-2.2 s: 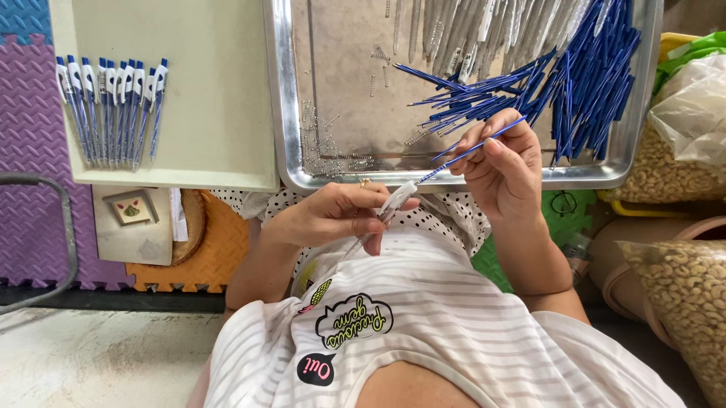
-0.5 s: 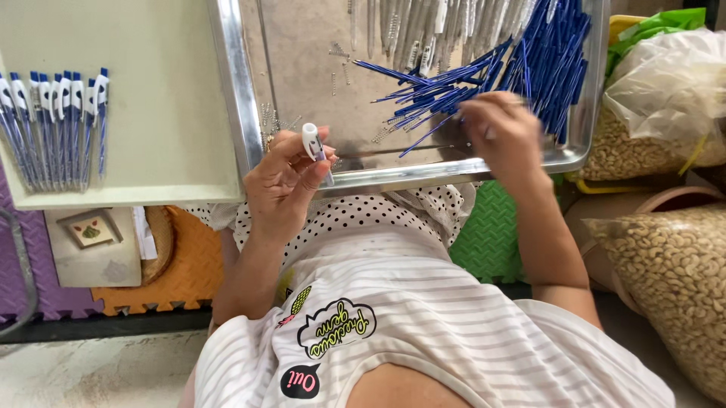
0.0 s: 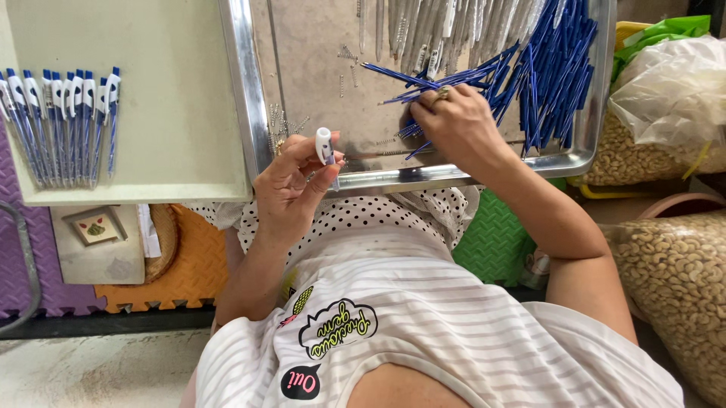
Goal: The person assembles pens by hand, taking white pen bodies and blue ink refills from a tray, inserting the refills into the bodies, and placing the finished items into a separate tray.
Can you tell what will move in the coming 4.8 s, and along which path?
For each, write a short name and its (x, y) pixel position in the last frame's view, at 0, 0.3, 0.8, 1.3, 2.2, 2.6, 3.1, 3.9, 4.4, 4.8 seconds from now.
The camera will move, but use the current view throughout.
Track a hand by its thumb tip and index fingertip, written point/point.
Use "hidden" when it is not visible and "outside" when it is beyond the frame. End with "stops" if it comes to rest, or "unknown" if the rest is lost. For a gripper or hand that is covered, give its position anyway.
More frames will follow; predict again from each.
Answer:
clear pen body with white clip: (328, 156) (334, 158) (375, 159) (361, 159) (394, 186) (403, 187) (402, 180) (404, 183) (394, 150) (396, 159)
blue pen plunger: hidden hidden (421, 167) (424, 173) (455, 136) (453, 127) (436, 131) (436, 140) (418, 105) (425, 115)
left hand: (335, 167)/(333, 138) (339, 168)/(339, 139) (396, 179)/(392, 137) (390, 176)/(391, 144) (403, 197)/(419, 161) (408, 202)/(434, 170) (405, 204)/(431, 165) (409, 206)/(432, 173) (396, 169)/(404, 132) (404, 174)/(413, 135)
right hand: (421, 111)/(418, 112) (421, 112)/(421, 114) (419, 171)/(419, 166) (433, 181)/(431, 168) (464, 124)/(467, 111) (456, 117)/(454, 104) (447, 128)/(440, 94) (444, 157)/(436, 128) (387, 163)/(420, 63) (427, 99)/(353, 81)

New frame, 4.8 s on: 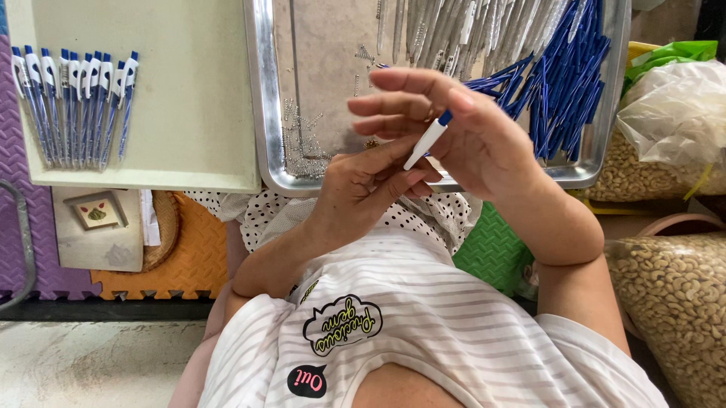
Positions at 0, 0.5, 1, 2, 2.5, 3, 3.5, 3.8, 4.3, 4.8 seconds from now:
clear pen body with white clip: (415, 158) (413, 154) (412, 146) (124, 96) (123, 97) (126, 109) stops
left hand: (420, 173)/(430, 136) (418, 168)/(433, 140) (406, 165)/(419, 134) (135, 97)/(112, 81) (131, 100)/(106, 88) (368, 91)/(342, 66) (350, 130)/(353, 115) (327, 149)/(330, 139) stops
right hand: (453, 99)/(377, 78) (447, 110)/(386, 69) (389, 154)/(404, 55) (603, 154)/(636, 100) (569, 149)/(564, 150) (501, 145)/(496, 137) (512, 139)/(512, 131) (594, 83)/(594, 76) (539, 81)/(546, 86) (541, 68)/(549, 69)

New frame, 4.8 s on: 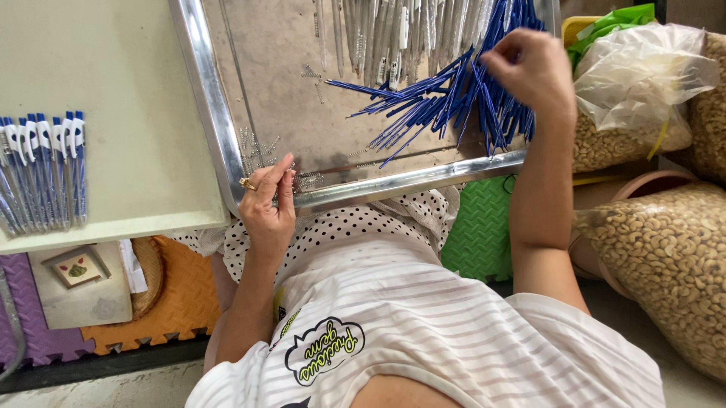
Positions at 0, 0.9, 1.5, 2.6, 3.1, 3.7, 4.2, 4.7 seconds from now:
thin blue ink refill: (488, 68) (461, 157) (457, 161) (474, 136) (469, 136) (422, 133) (424, 136) (408, 126)
small metal spring: hidden (374, 191) (378, 189) hidden hidden (383, 166) (384, 168) (374, 161)
clear pen body with white clip: (321, 36) (321, 36) (321, 36) (320, 5) (310, 45) (338, 213) (344, 215) (341, 204)
left hand: (288, 173)/(288, 158) (364, 201)/(362, 190) (366, 198)/(367, 189) (308, 31)/outside (310, 59)/(311, 8) (329, 244)/(341, 192) (334, 248)/(347, 195) (329, 234)/(342, 186)
right hand: (485, 60)/(492, 60) (479, 154)/(486, 143) (473, 160)/(485, 147) (490, 126)/(483, 121) (478, 131)/(473, 124) (447, 122)/(438, 113) (447, 125)/(438, 116) (422, 115)/(416, 106)

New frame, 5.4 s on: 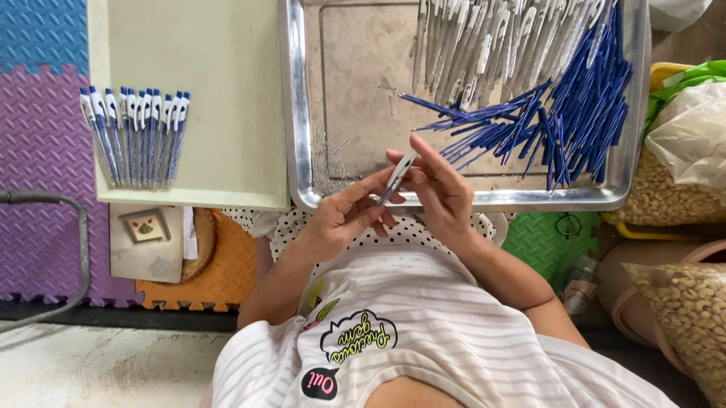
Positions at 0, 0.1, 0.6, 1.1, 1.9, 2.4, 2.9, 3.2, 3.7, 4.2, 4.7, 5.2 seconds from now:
thin blue ink refill: (387, 195) (387, 196) (309, 182) (324, 154) (320, 164) (323, 161) (330, 162) (364, 169) (385, 178) (380, 168) hidden hidden
clear pen body with white clip: (392, 185) (393, 186) (296, 172) (314, 137) (311, 150) (317, 152) (325, 152) (361, 158) (386, 163) (376, 153) (421, 191) (421, 189)
blue pen plunger: hidden hidden hidden hidden hidden hidden hidden (462, 149) (419, 186) (430, 190) (500, 144) (482, 142)
left hand: (383, 212)/(393, 169) (384, 213)/(394, 171) (315, 195)/(291, 149) (328, 171)/(306, 115) (325, 177)/(304, 126) (328, 177)/(311, 127) (336, 179)/(319, 127) (365, 190)/(358, 138) (409, 192)/(402, 148) (398, 183)/(398, 147) (419, 209)/(435, 180) (420, 205)/(436, 176)
right hand: (415, 175)/(414, 138) (412, 184)/(418, 140) (512, 133)/(519, 112) (443, 139)/(430, 127) (493, 132)/(489, 122) (456, 141)/(460, 136) (444, 113)/(449, 117) (470, 144)/(473, 120) (429, 193)/(425, 176) (447, 200)/(442, 189) (542, 136)/(537, 116) (506, 136)/(496, 120)

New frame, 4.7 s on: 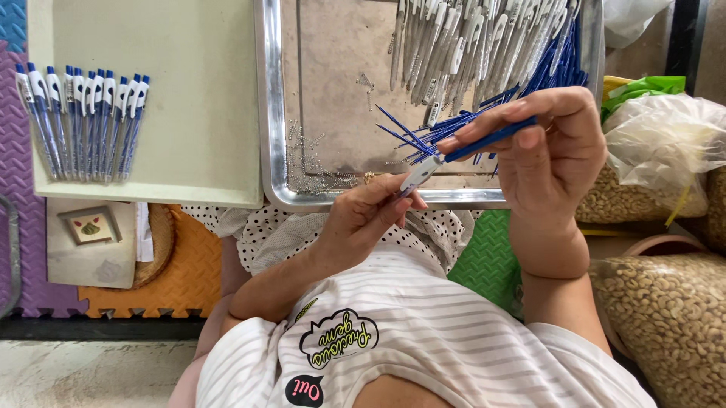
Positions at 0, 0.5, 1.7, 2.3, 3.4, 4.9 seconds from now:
clear pen body with white clip: (408, 186) (409, 184) (418, 176) (423, 172) (422, 161) (413, 167)
blue pen plunger: (490, 139) (473, 137) (451, 143) (461, 130) (461, 128) (445, 128)
left hand: (404, 205)/(420, 176) (405, 200)/(421, 172) (411, 196)/(432, 174) (418, 192)/(436, 162) (414, 175)/(424, 149) (407, 187)/(427, 170)
right hand: (532, 132)/(525, 114) (499, 131)/(486, 117) (443, 120)/(371, 147) (469, 123)/(459, 113) (498, 123)/(374, 125) (495, 132)/(377, 160)

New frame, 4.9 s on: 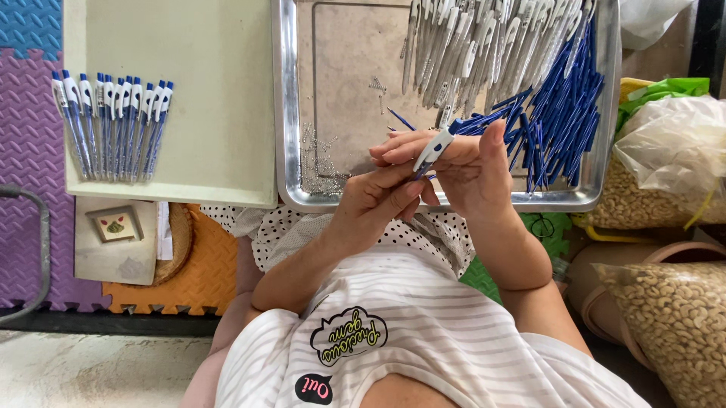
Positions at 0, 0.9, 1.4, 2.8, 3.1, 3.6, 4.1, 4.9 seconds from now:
clear pen body with white clip: (423, 165) (171, 123) (174, 133) stops
left hand: (417, 186)/(437, 169) (173, 127)/(166, 114) (132, 100)/(46, 95) (376, 234)/(423, 113) (367, 264)/(401, 171) (305, 248)/(301, 242) (320, 297)/(320, 248) (277, 266)/(273, 226)
right hand: (504, 130)/(388, 159) (567, 148)/(526, 139) (555, 152)/(529, 142) (516, 282)/(451, 231) (558, 287)/(504, 227) (500, 244)/(463, 221) (311, 267)/(321, 259) (334, 244)/(312, 243)

